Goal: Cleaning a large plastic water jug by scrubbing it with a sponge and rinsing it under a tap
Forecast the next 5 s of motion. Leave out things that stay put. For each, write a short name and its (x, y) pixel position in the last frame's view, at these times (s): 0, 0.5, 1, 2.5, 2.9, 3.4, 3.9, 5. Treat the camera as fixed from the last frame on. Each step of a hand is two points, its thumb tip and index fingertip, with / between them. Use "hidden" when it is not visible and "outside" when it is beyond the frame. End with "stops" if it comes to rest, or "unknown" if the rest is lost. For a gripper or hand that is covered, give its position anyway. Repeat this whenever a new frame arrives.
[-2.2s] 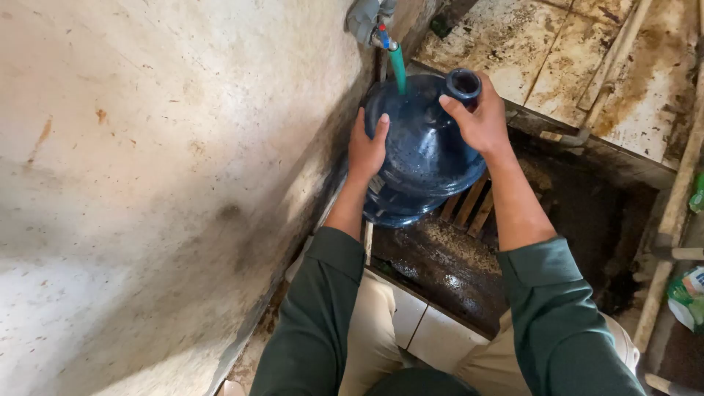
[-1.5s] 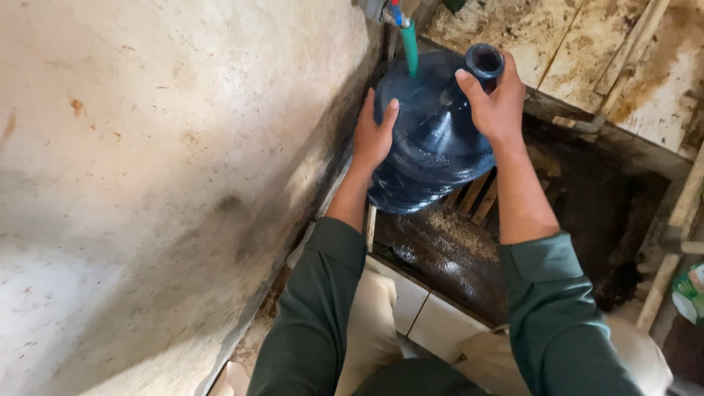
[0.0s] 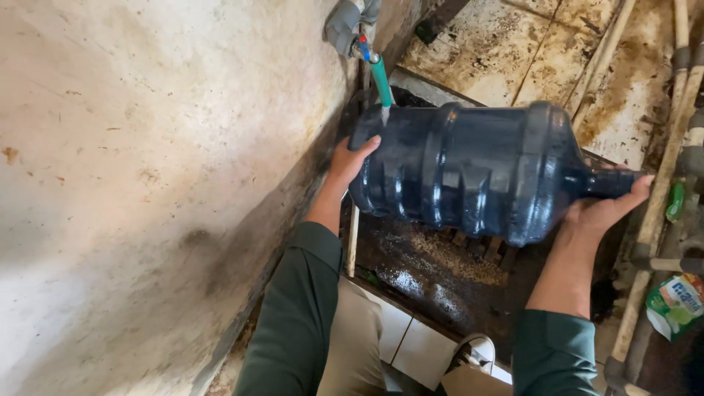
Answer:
large blue plastic water jug: (473, 172) (446, 169) (422, 183) (439, 207) (425, 161) (419, 149) (424, 151) (411, 143)
left hand: (376, 141)/(370, 148) (408, 144)/(379, 111) (388, 143)/(386, 133) (396, 157)/(375, 159) (369, 136)/(354, 141) (372, 140)/(349, 142) (424, 122)/(396, 88) (479, 163)/(488, 133)
right hand: (652, 183)/(622, 173) (532, 217)/(503, 205) (480, 196)/(474, 210) (474, 163)/(488, 172) (476, 130)/(487, 126) (465, 127)/(476, 114) (485, 122)/(478, 106) (494, 126)/(482, 111)

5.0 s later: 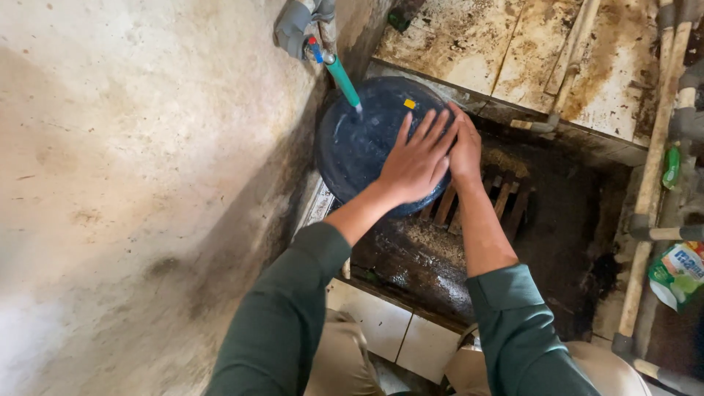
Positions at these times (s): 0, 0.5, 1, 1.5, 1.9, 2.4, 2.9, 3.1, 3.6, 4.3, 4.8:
large blue plastic water jug: (380, 143) (392, 148) (391, 142) (388, 149) (397, 146) (390, 149) (398, 148) (397, 150) (393, 144) (387, 147) (398, 149)
left hand: (448, 157)/(455, 126) (387, 125)/(355, 86) (415, 201)/(414, 159) (445, 135)/(430, 92) (398, 185)/(389, 144) (457, 154)/(449, 108) (376, 164)/(357, 123) (398, 123)/(374, 84) (409, 212)/(411, 174) (450, 186)/(453, 150) (396, 125)/(367, 84)

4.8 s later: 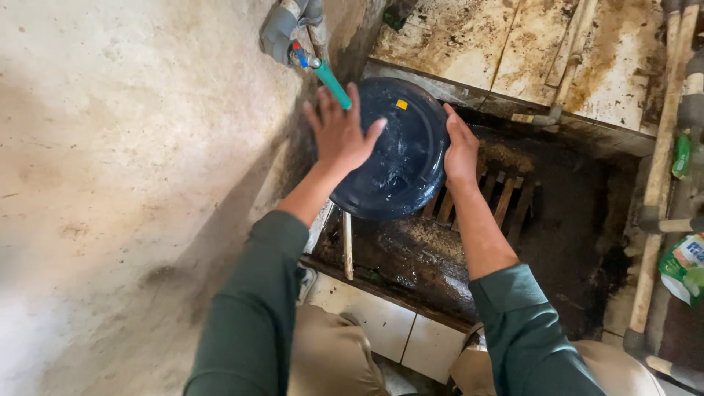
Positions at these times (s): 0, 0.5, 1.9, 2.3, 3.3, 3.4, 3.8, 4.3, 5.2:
large blue plastic water jug: (387, 148) (379, 142) (381, 163) (399, 191) (401, 175) (398, 176) (387, 166) (378, 166) (376, 178)
blue and red tap handle: (299, 55) (299, 55) (299, 55) (299, 55) (299, 55) (299, 55) (299, 55) (299, 55) (270, 52)
left hand: (384, 124)/(352, 84) (410, 207)/(404, 164) (299, 122)/(319, 133) (343, 150)/(346, 156) (335, 157)/(341, 161) (333, 157)/(338, 167) (336, 164)/(334, 179) (354, 165)/(332, 162) (356, 204)/(347, 162)
right hand: (447, 116)/(443, 103) (446, 114)/(442, 101) (438, 147)/(433, 154) (456, 150)/(446, 153) (479, 138)/(454, 139) (477, 140)/(453, 140) (435, 155)/(440, 146) (409, 147)/(427, 124) (284, 62)/(277, 36)

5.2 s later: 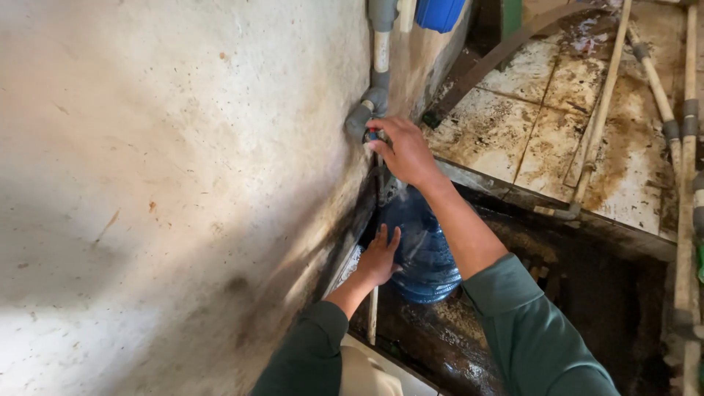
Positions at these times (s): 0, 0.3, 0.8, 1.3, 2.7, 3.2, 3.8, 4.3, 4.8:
large blue plastic water jug: (424, 247) (425, 251) (420, 223) stops
dark green soapy sponge: (309, 334) (309, 334) (309, 334) (309, 334) (290, 314) (286, 325) (282, 330) (317, 295) (418, 214)
blue and red tap handle: (372, 135) (371, 133) (363, 113) stops
left hand: (398, 270)/(395, 229) (398, 271)/(397, 230) (374, 266)/(368, 237) (285, 329)/(288, 312) (283, 317)/(275, 311) (298, 331)/(292, 320) (293, 343)/(294, 340) (329, 299)/(326, 288) (424, 229)/(418, 208)
right hand: (371, 142)/(369, 122) (362, 140)/(376, 125) (362, 173)/(361, 160) (296, 310)/(293, 310) (280, 317)/(294, 292) (271, 328)/(282, 315) (278, 330)/(280, 324) (323, 294)/(320, 282) (419, 209)/(427, 204)

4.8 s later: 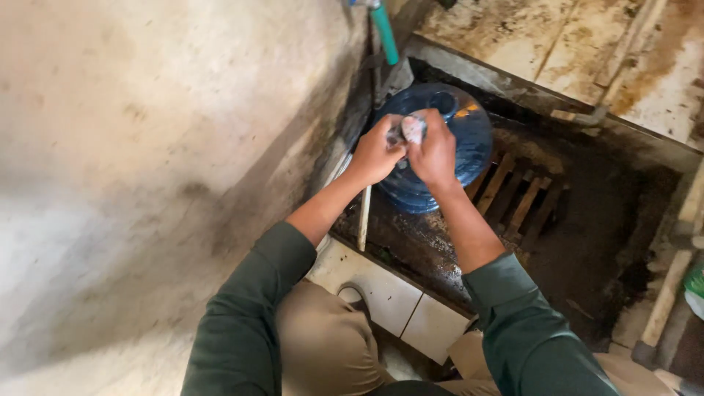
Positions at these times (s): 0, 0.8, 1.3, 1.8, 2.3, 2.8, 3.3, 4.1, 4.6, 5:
large blue plastic water jug: (435, 148) (431, 151) (441, 155) (444, 168) (445, 170) (445, 166) (455, 149) (456, 152) stops
dark green soapy sponge: (405, 132) (484, 125) (497, 135) (499, 144) (481, 121) (485, 126) (487, 102) (487, 126) (487, 145) (500, 129)
left hand: (409, 148)/(405, 125) (462, 118)/(453, 90) (479, 140)/(471, 108) (462, 175)/(451, 119) (455, 173)/(437, 123) (478, 161)/(458, 129) (469, 152)/(457, 113) (469, 152)/(449, 121) (462, 153)/(449, 122) (460, 152)/(451, 119)
right hand: (404, 123)/(414, 118) (485, 118)/(492, 118) (504, 134)/(510, 121) (507, 139)/(517, 126) (479, 115)/(483, 113) (482, 126)/(477, 119) (490, 93)/(496, 91) (475, 109)/(470, 104) (488, 132)/(488, 121) (499, 121)/(506, 115)

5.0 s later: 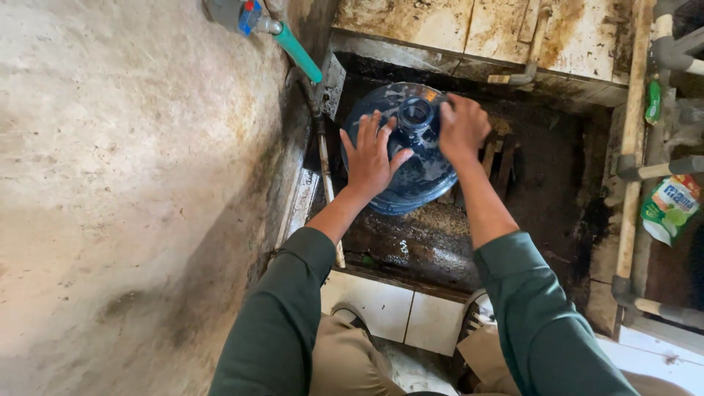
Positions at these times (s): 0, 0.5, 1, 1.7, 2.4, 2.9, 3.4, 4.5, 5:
dark green soapy sponge: (447, 112) (456, 144) (442, 161) (367, 138) (391, 98) (380, 95) (367, 111) (364, 183) (379, 105)
left hand: (411, 149)/(392, 118) (405, 149)/(393, 118) (385, 145)/(385, 118) (373, 138)/(368, 124) (402, 92)/(406, 86) (382, 88)/(384, 92) (375, 116)/(374, 104) (370, 188)/(355, 163) (386, 105)/(382, 93)
right hand: (443, 105)/(449, 97) (455, 131)/(461, 116) (427, 166)/(444, 158) (438, 131)/(438, 123) (432, 132)/(438, 122) stops

